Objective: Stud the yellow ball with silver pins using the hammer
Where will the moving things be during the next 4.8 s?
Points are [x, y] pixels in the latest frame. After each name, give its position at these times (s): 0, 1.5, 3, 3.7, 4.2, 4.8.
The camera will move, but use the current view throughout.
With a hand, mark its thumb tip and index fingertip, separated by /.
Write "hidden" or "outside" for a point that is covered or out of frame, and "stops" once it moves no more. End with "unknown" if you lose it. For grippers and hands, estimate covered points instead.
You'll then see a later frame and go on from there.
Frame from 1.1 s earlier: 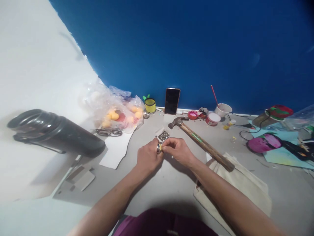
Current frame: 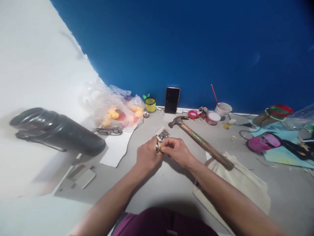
wooden-handled claw hammer: [200, 140] [199, 139] [188, 133] [201, 142] stops
yellow ball with silver studs: [158, 147] [150, 140] hidden [146, 139] [149, 139] [151, 139]
left hand: [159, 148]/[157, 147] [154, 145]/[155, 139] unknown
right hand: [162, 150]/[162, 150] [187, 130]/[190, 131] [179, 131]/[177, 126] [187, 130]/[187, 130] [168, 145]/[168, 146] [172, 132]/[172, 132]

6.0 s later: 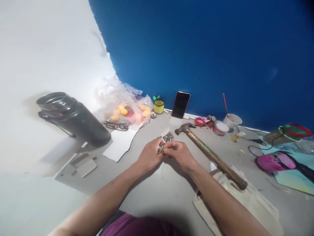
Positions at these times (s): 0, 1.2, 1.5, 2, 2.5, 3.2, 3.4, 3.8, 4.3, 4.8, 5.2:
wooden-handled claw hammer: [207, 150] [207, 150] [207, 150] [207, 150] [207, 150] [207, 150] [207, 150] [207, 150] [207, 151] [194, 147] [195, 147]
yellow ball with silver studs: [161, 148] [162, 150] [163, 148] [163, 151] [163, 152] [162, 151] [161, 150] [162, 148] [158, 145] [154, 141] [154, 141]
left hand: [166, 151]/[162, 150] [164, 152]/[162, 152] [165, 149]/[161, 151] [168, 151]/[163, 152] [166, 154]/[163, 153] [163, 153]/[161, 153] [160, 152]/[161, 152] [166, 152]/[165, 149] [166, 150]/[163, 145] [161, 146]/[158, 141] [161, 146]/[158, 141]
right hand: [163, 151]/[163, 150] [164, 153]/[165, 153] [165, 150]/[167, 151] [164, 153]/[166, 153] [165, 155]/[166, 154] [162, 154]/[165, 154] [162, 152]/[165, 153] [171, 146]/[169, 145] [192, 138]/[195, 137] [178, 140]/[176, 138] [180, 139]/[178, 136]

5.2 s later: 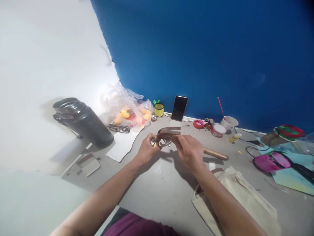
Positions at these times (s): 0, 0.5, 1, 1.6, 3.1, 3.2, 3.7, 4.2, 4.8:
wooden-handled claw hammer: [190, 146] [192, 142] [209, 150] stops
yellow ball with silver studs: [154, 142] [154, 142] [154, 139] [153, 141] [158, 149] stops
silver pin: hidden hidden hidden hidden [164, 148] [163, 149] [162, 150] [159, 151] [158, 152]
left hand: [161, 147]/[158, 142] [164, 146]/[158, 140] [158, 145]/[157, 138] [156, 146]/[157, 139] [160, 136]/[162, 145] [160, 136]/[162, 147] [161, 139]/[160, 147] [156, 139]/[159, 149] [154, 140]/[157, 149]
right hand: [178, 139]/[176, 137] [181, 137]/[181, 133] [195, 138]/[195, 134] [169, 146]/[170, 147] [165, 149]/[166, 149] [164, 150]/[164, 150] [163, 151]/[163, 151] [160, 154]/[160, 154] [158, 154]/[159, 156]

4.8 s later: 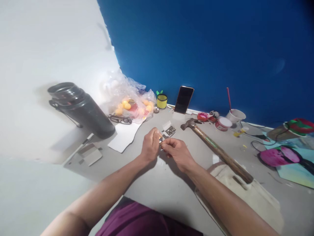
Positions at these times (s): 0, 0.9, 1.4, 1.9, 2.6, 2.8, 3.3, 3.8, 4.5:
wooden-handled claw hammer: [212, 146] [212, 146] [214, 145] [216, 139] [204, 132] [202, 135] [215, 145] [215, 143] [218, 143]
yellow ball with silver studs: [160, 140] [160, 140] [160, 139] [160, 131] [159, 132] [158, 132] [162, 142] hidden hidden
left hand: [157, 131]/[160, 140] [158, 127]/[162, 139] [159, 124]/[162, 138] [167, 136]/[165, 129] [166, 137]/[165, 131] [166, 138]/[164, 134] [160, 145]/[161, 137] [190, 101]/[178, 91] [189, 100]/[176, 92]
right hand: [161, 146]/[162, 148] [169, 138]/[170, 137] [187, 128]/[189, 125] [198, 128]/[200, 126] [188, 127]/[185, 121] [184, 130]/[181, 123] [195, 134]/[194, 134] [193, 134]/[193, 131] [193, 134]/[193, 131]

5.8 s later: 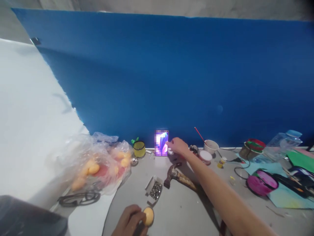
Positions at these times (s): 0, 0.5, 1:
right hand: [168, 140]/[172, 146] [176, 171]/[180, 178] [172, 198]/[173, 199]

